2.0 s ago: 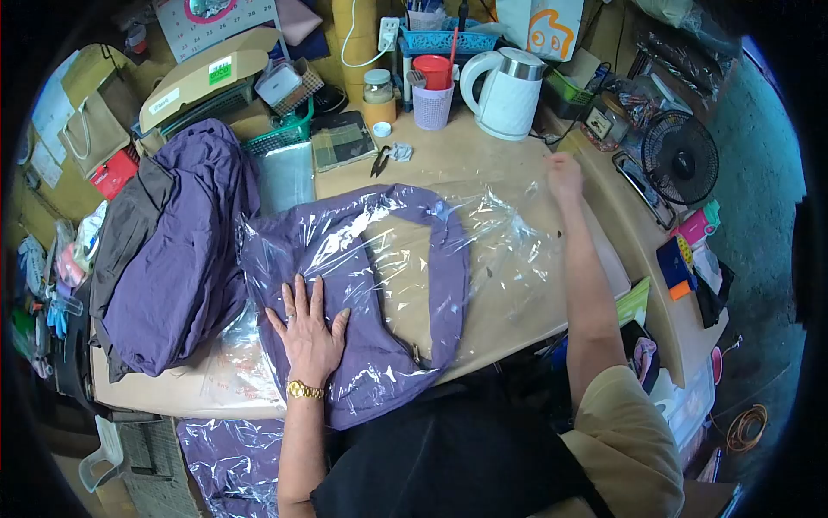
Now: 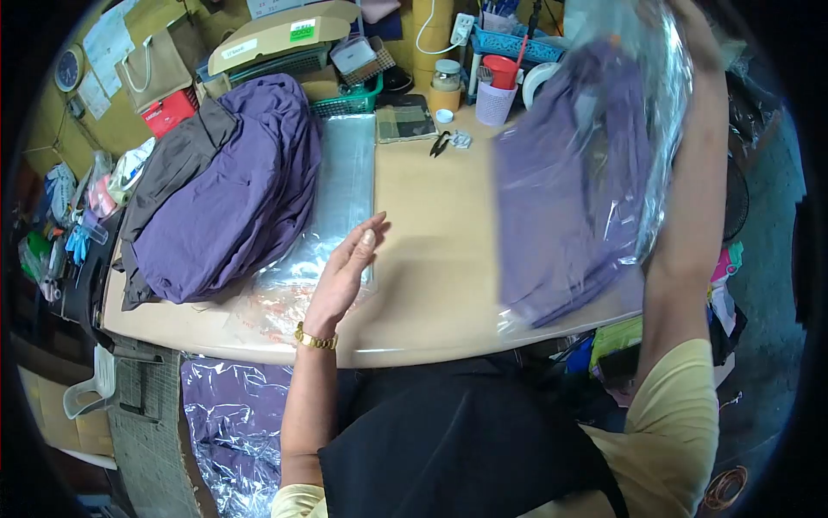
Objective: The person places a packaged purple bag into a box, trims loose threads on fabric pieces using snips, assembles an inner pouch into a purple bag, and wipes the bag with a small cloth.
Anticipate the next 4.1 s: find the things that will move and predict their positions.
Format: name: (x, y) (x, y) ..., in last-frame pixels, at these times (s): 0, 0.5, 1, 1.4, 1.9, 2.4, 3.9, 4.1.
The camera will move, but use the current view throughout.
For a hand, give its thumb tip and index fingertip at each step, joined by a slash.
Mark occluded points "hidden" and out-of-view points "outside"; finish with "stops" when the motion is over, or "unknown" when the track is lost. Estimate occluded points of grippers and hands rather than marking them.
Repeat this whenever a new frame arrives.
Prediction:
purple bag in clear plastic wrap: (578, 181) (478, 229) (443, 236) (430, 243) (479, 207) (466, 241) (435, 265) (428, 280)
left hand: (376, 233)/(377, 214) (277, 250)/(329, 230) (277, 295)/(268, 276) (298, 278)/(288, 275) (374, 158)/(346, 129) (318, 253)/(308, 249) (296, 274)/(281, 243) (256, 310)/(263, 286)
right hand: outside (314, 243)/(297, 195) (447, 181)/(459, 161) (459, 183)/(462, 162) (529, 162)/(533, 143) (506, 144)/(520, 147) (547, 231)/(547, 204) (564, 201)/(554, 188)

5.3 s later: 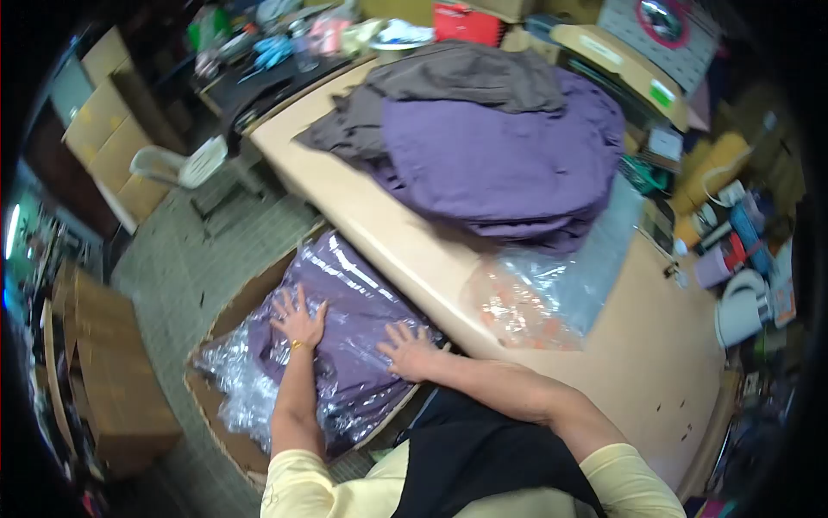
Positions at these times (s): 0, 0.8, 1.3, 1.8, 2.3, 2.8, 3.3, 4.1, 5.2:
purple bag in clear plastic wrap: (326, 347) (350, 347) stops
purple bag with gray inner lining: (492, 140) (499, 141) (541, 253) (599, 332) (611, 355) (606, 379) (619, 376) stops
black thread snips: (671, 271) (669, 269) (724, 269) (674, 371) (636, 287) (643, 323) (657, 297) (643, 306) (654, 307)
left hand: (326, 303)/(299, 283) (438, 109)/(423, 122) (649, 366)/(649, 354) (598, 396)/(615, 356) (618, 430)/(629, 399) (620, 265)/(612, 236) (635, 319)/(633, 283) (625, 302)/(630, 303) (649, 316)/(639, 278)
right hand: (390, 369)/(381, 344) (680, 278)/(677, 267) (717, 270)/(715, 269) (682, 375)/(677, 361) (643, 297)/(639, 296) (642, 324)/(644, 322) (651, 308)/(646, 306) (642, 310)/(649, 304) (656, 303)/(655, 302)

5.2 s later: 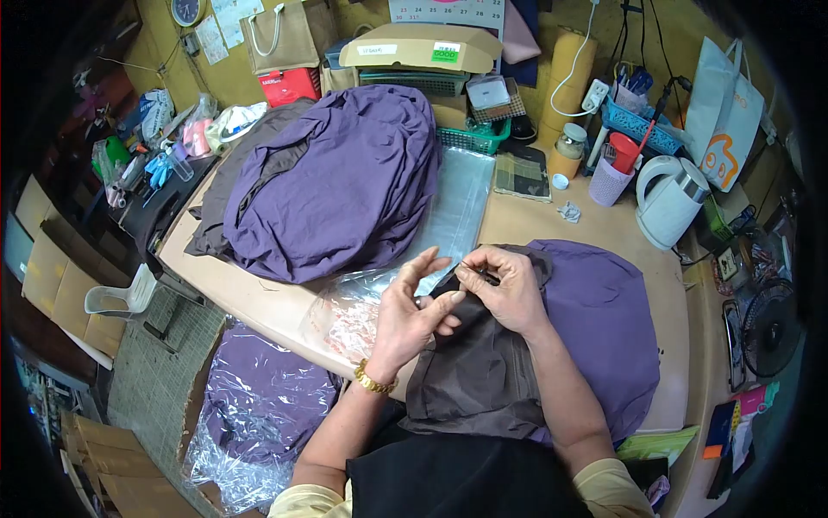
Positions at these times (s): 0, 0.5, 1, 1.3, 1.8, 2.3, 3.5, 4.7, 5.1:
black thread snips: (479, 271) (516, 244) (478, 278) (476, 279) (485, 274) (487, 274) (459, 278) (478, 291) (486, 285)
left hand: (453, 287)/(435, 253) (447, 281)/(449, 274) (440, 280)/(443, 275) (442, 282)/(444, 278) (429, 273)/(436, 279) (432, 276)/(435, 276) (424, 265)/(437, 270) (418, 293)/(414, 300) (373, 284)/(370, 273)
right hand: (460, 269)/(461, 268) (484, 249)/(483, 253) (463, 283)/(472, 273) (460, 285)/(468, 277) (457, 285)/(464, 283) (461, 287)/(470, 287) (466, 287)/(470, 271) (462, 300)/(473, 302) (464, 296)/(476, 300)

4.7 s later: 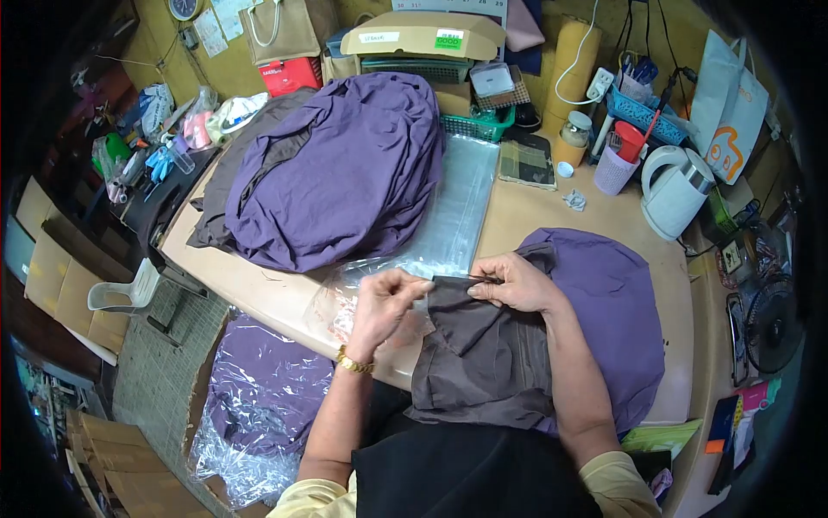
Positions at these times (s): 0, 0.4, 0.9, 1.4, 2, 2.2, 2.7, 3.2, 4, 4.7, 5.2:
black thread snips: (484, 278) (492, 272) (491, 268) (447, 282) (460, 278) (486, 264) (482, 266) (500, 256) (501, 252) (497, 254) (455, 279)
left hand: (424, 280)/(420, 288) (377, 271)/(374, 260) (413, 283)/(422, 287) (414, 278)/(426, 282) (418, 279)/(429, 283) (407, 277)/(421, 283) (431, 272)/(423, 256) (408, 276)/(407, 297) (373, 258)/(399, 270) (430, 293)/(428, 300) (421, 284)/(425, 292)
right hand: (468, 288)/(479, 290) (470, 283)/(483, 287) (469, 280)/(478, 283) (452, 292)/(453, 273) (457, 279)/(462, 268) (465, 266)/(475, 265) (460, 267)/(475, 271) (474, 251)/(494, 270) (475, 245)/(501, 268) (470, 249)/(487, 264) (457, 288)/(462, 269)

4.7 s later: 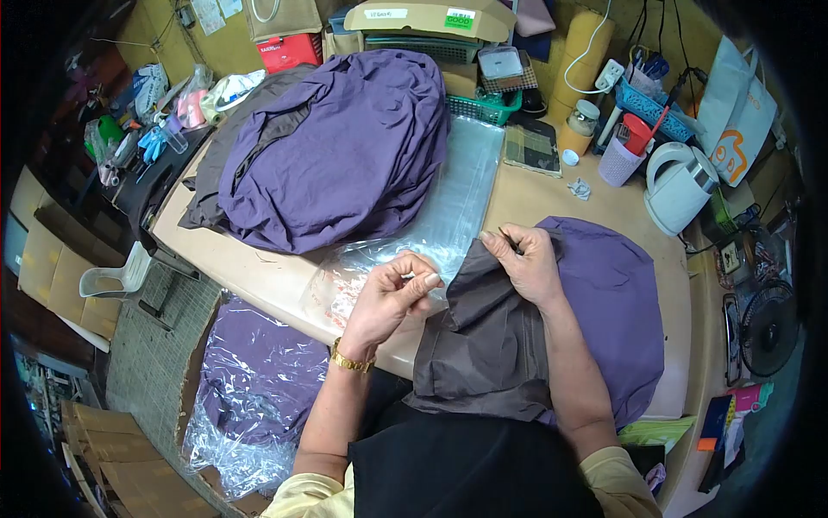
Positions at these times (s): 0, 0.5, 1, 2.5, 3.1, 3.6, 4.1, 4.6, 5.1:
black thread snips: (508, 240) (466, 265) (470, 266) (519, 230) (540, 220) (521, 239) (537, 226) (543, 221) (435, 274)
left hand: (438, 278)/(435, 286) (429, 269)/(433, 278) (432, 268)/(435, 277) (419, 261)/(419, 274) (243, 290)/(274, 302) (451, 279)/(443, 273) (331, 235)/(352, 269) (404, 275)/(406, 291) (393, 264)/(403, 285)
right hand: (481, 233)/(497, 250) (468, 274)/(474, 254) (472, 270)/(482, 256) (493, 221)/(515, 246) (517, 204)/(527, 232) (494, 228)/(505, 244) (515, 212)/(522, 236) (521, 209)/(521, 218) (438, 279)/(431, 256)

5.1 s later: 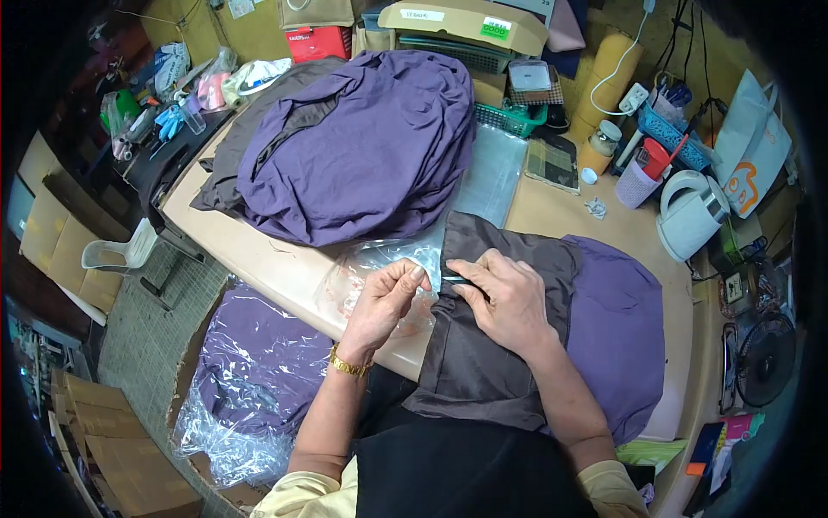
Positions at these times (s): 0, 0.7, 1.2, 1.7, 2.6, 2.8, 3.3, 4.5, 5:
purple bag with gray inner lining: (543, 328) (541, 330) (562, 331) (564, 331) (570, 326) (573, 322) (594, 321) (596, 298) (601, 297)
black thread snips: (458, 280) (450, 286) (515, 250) (483, 293) (521, 251) (513, 250) (564, 236) (512, 335) (520, 351)
left hand: (418, 265)/(425, 287) (421, 271)/(428, 292) (441, 298)/(439, 310) (446, 281)/(449, 298) (479, 279)/(467, 284) (435, 282)/(426, 298) (498, 316)/(488, 318) (473, 338)/(469, 341) (498, 329)/(498, 327)
right hand: (461, 285)/(456, 261) (454, 290)/(445, 272) (499, 247)/(505, 242) (482, 297)/(483, 283) (510, 245)/(522, 238) (511, 248)/(522, 244) (557, 222)/(561, 225) (512, 332)/(513, 320) (512, 338)/(516, 334)

